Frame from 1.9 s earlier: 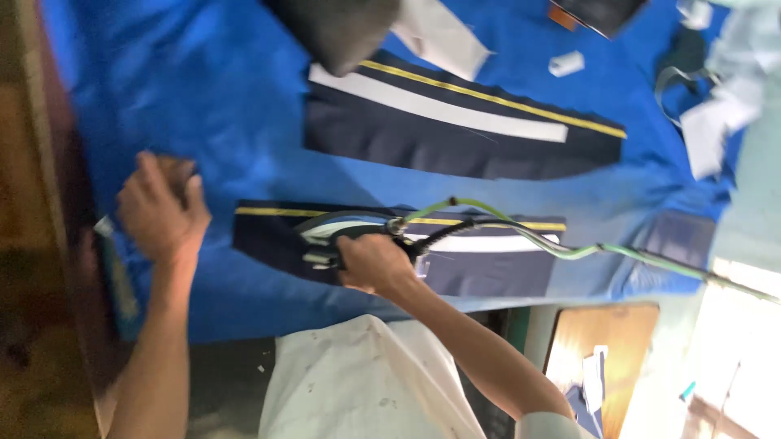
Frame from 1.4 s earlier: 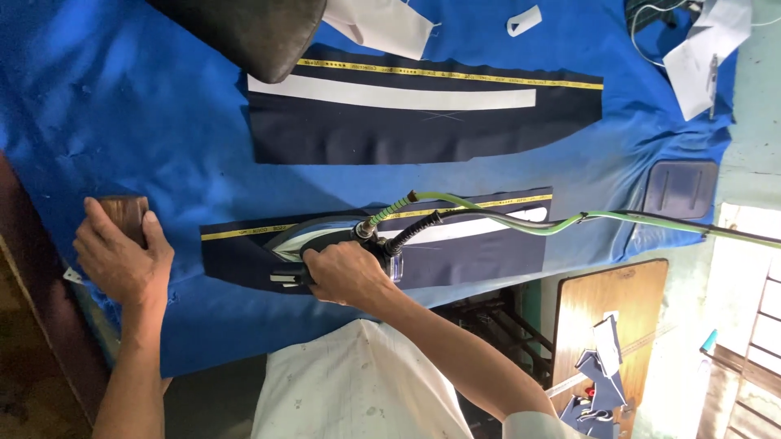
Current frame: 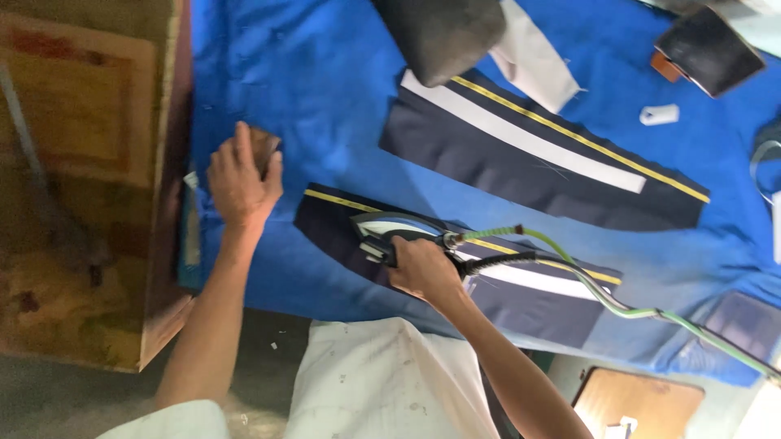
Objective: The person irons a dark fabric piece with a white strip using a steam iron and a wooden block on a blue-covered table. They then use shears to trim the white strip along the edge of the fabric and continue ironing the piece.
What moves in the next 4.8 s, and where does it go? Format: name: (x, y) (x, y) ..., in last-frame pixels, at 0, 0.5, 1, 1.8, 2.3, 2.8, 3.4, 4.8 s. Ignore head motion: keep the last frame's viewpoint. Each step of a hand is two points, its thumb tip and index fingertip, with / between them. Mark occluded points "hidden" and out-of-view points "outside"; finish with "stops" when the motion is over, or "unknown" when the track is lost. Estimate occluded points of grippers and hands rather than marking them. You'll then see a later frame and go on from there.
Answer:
wooden block: (254, 161) (256, 161) (254, 161) (253, 161) (255, 160) (255, 160) (253, 154) (268, 144)
black pressing cushion: (437, 22) (437, 22) (437, 22) (437, 22) outside outside (460, 12) (460, 12)
left hand: (276, 154)/(240, 123) (277, 152)/(244, 122) (274, 152)/(241, 122) (276, 155)/(239, 125) (386, 72)/(440, 56) (468, 56)/(490, 2) (271, 166)/(228, 140) (294, 133)/(254, 108)
right hand: (385, 274)/(400, 257) (387, 275)/(395, 258) (390, 275)/(398, 255) (395, 275)/(402, 257) (402, 273)/(407, 264) (397, 273)/(402, 263) stops

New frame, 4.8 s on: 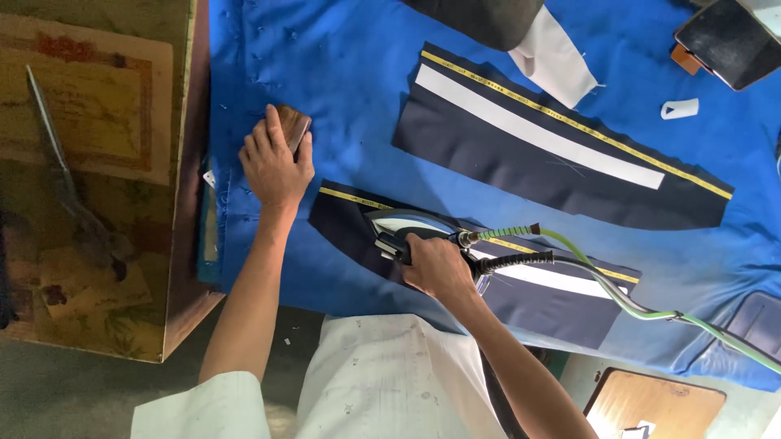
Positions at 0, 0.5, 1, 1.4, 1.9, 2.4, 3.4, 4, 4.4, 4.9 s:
steam iron: (421, 240) (422, 239) (423, 244) (424, 243) (459, 264) (550, 300) (514, 273) stops
wooden block: (283, 141) (284, 141) (285, 141) (286, 141) (365, 209) (427, 247) (421, 227) stops
left hand: (308, 131)/(269, 107) (310, 132)/(271, 109) (310, 134)/(272, 110) (310, 135)/(273, 109) (393, 228)/(401, 193) (431, 269)/(463, 249) (444, 244)/(457, 213) (457, 245)/(464, 215) stops
right hand: (406, 273)/(416, 260) (402, 275)/(416, 260) (404, 274)/(414, 261) (408, 275)/(415, 261) (447, 286)/(453, 273) (543, 316)/(552, 312) (501, 307)/(513, 294) stops

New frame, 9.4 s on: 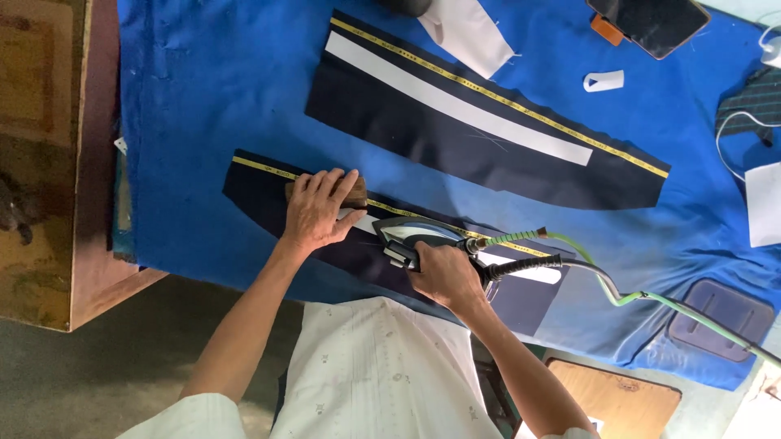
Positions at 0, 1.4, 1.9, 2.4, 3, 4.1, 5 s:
steam iron: (427, 246) (442, 252) (525, 283) (489, 265) (496, 268) stops
wooden block: (326, 194) (345, 204) (419, 244) (378, 210) stops
left hand: (364, 210)/(357, 174) (369, 221)/(379, 190) (438, 266)/(457, 241) (405, 226)/(413, 195) stops
right hand: (413, 278)/(423, 268) (426, 281)/(432, 271) (514, 297)/(525, 302) (481, 290)/(481, 285) (487, 300)/(489, 287) stops

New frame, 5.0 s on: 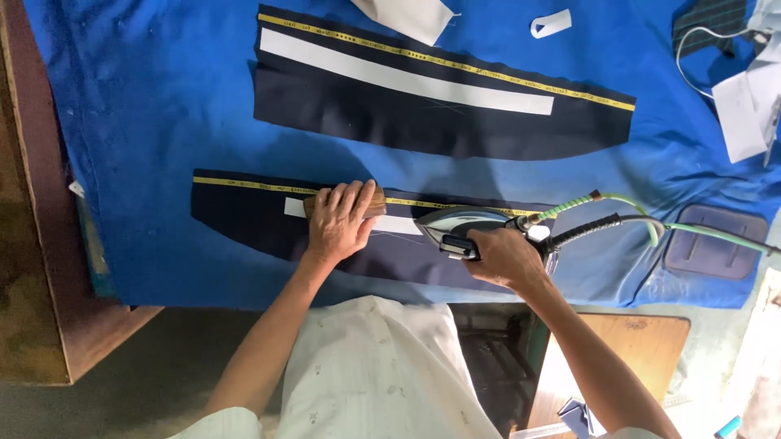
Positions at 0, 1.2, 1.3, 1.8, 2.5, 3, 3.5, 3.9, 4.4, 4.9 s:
wooden block: (344, 204) (340, 206) (344, 210) (352, 215) (355, 208) (359, 204) stops
left hand: (376, 214)/(373, 183) (376, 214)/(371, 182) (379, 218)/(372, 184) (387, 218)/(377, 185) (388, 215)/(377, 182) (390, 212)/(378, 180) (390, 211)/(380, 178) stops

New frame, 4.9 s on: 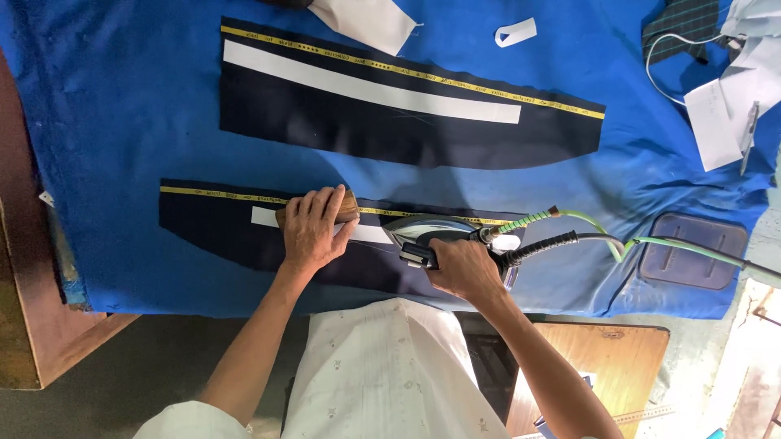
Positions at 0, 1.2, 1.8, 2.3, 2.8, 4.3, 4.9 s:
steam iron: (444, 244) (455, 254) (475, 266) (516, 312) (494, 292) (488, 284) (495, 286)
wooden block: (317, 212) (310, 213) (360, 233) (418, 242) (327, 230) stops
left hand: (356, 218)/(343, 188) (358, 218)/(351, 186) (414, 252)/(427, 217) (468, 255)/(484, 229) (460, 234)/(471, 219) (505, 227)/(496, 229) (497, 230)/(493, 223)
right hand: (436, 273)/(441, 264) (440, 282)/(445, 281) (458, 287)/(462, 286) (501, 312)/(509, 320) (477, 284)/(482, 300) (469, 278)/(469, 298) (485, 279)/(480, 300)

